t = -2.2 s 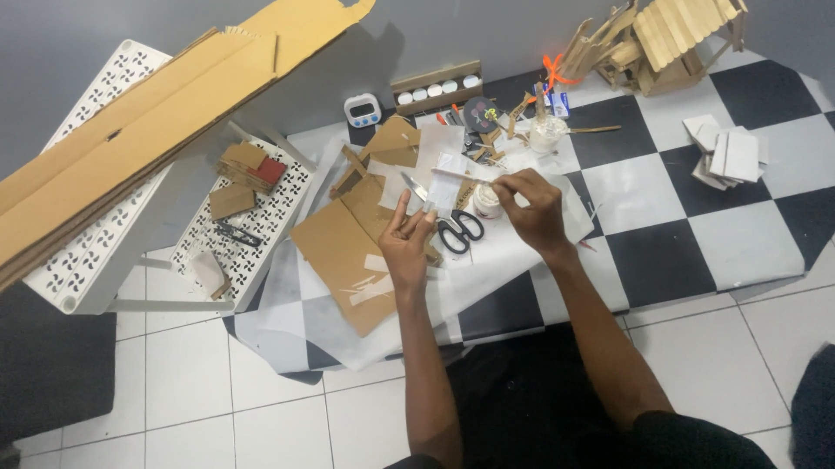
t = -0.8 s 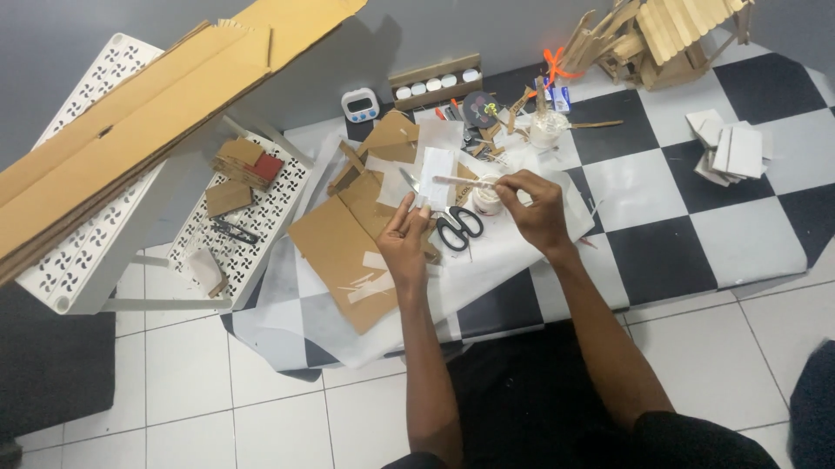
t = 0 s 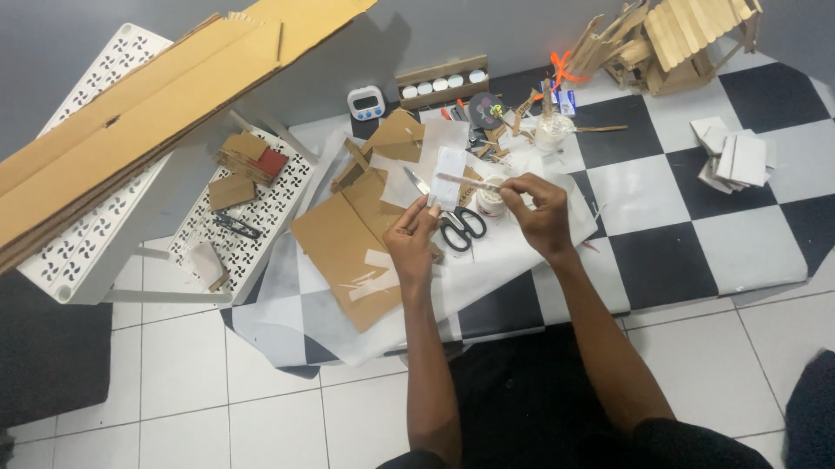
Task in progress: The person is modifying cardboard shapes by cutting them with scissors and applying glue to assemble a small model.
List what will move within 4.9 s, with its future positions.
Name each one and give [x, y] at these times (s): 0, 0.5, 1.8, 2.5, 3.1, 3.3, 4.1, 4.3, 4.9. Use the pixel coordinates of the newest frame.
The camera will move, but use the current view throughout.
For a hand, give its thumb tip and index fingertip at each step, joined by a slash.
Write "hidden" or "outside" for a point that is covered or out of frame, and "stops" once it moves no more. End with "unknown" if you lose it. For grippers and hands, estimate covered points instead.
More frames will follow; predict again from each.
white rectangular cardboard piece: [446, 179] [451, 181] [443, 180] [454, 185] [480, 209] [479, 209] [467, 189] stops
wooden glue spreader stick: [472, 182] [495, 165] [465, 195] [471, 194] [501, 155] [500, 160] [510, 171] [506, 173] [472, 209]
left hand: [437, 211]/[425, 198] [440, 214]/[430, 200] [436, 215]/[424, 202] [442, 218]/[431, 204] [456, 229]/[451, 212] [451, 225]/[449, 208] [423, 208]/[439, 187] [439, 207]/[449, 186] [439, 207]/[450, 186]
right hand: [502, 188]/[499, 190] [521, 175]/[516, 177] [495, 201]/[493, 201] [498, 197]/[495, 198] [518, 170]/[512, 168] [516, 175]/[515, 176] [514, 200]/[513, 203] [514, 200]/[511, 204] [493, 215]/[491, 217]

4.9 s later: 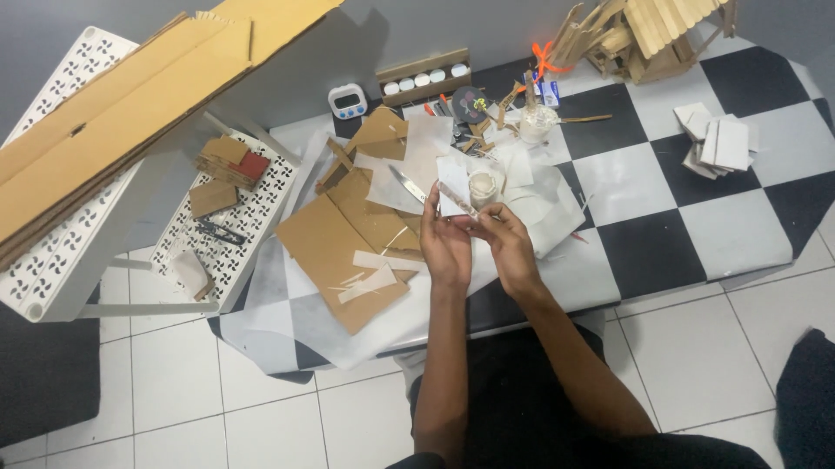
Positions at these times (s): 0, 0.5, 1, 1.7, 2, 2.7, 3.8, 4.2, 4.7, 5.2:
white rectangular cardboard piece: [453, 186] [451, 192] [463, 196] [464, 199] [461, 200] [444, 198] [438, 199] [453, 198] [448, 199] [446, 201]
wooden glue spreader stick: [461, 205] [505, 187] [489, 186] [493, 180] [498, 163] [501, 162] [521, 170] [497, 176] [492, 182] [483, 183]
left hand: [427, 203]/[437, 182] [419, 203]/[436, 182] [442, 210]/[451, 186] [445, 213]/[453, 188] [442, 212]/[450, 188] [426, 212]/[432, 189] [422, 214]/[425, 191] [435, 212]/[441, 189] [430, 213]/[437, 189] [427, 215]/[432, 191]
right hand: [482, 210]/[480, 212] [516, 206]/[510, 209] [513, 182]/[509, 191] [522, 177]/[516, 184] [530, 164]/[523, 170] [534, 154]/[528, 162] [555, 164]/[548, 165] [529, 172]/[522, 172] [518, 188]/[518, 179] [513, 187]/[514, 179]

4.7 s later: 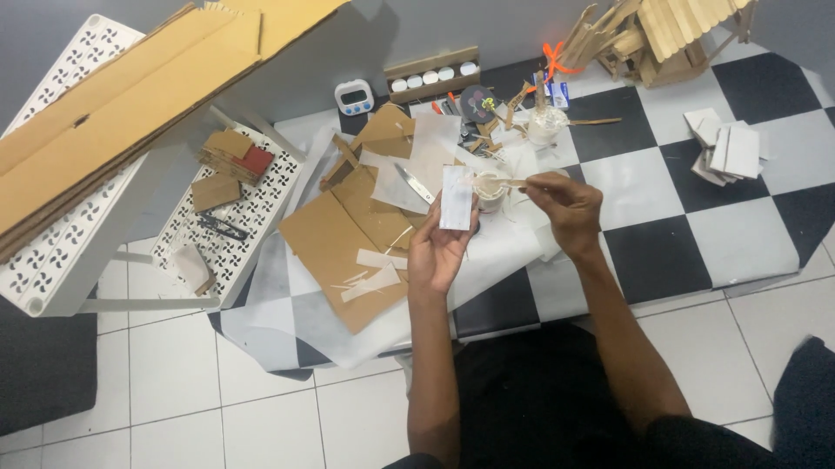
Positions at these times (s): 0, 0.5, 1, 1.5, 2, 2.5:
white rectangular cardboard piece: [455, 198] [453, 200] [438, 200] [430, 202] [434, 202] [452, 199]
wooden glue spreader stick: [501, 182] [492, 182] [503, 186] [487, 187] [539, 171] [496, 184]
left hand: [437, 211]/[444, 188] [434, 214]/[440, 190] [422, 212]/[425, 189] [414, 215]/[418, 193] [417, 216]/[420, 193] [434, 214]/[443, 188]
right hand: [528, 188]/[528, 180] [522, 188]/[523, 180] [516, 177]/[515, 180] [497, 186]/[494, 182] [578, 170]/[572, 170] [531, 195]/[530, 181]

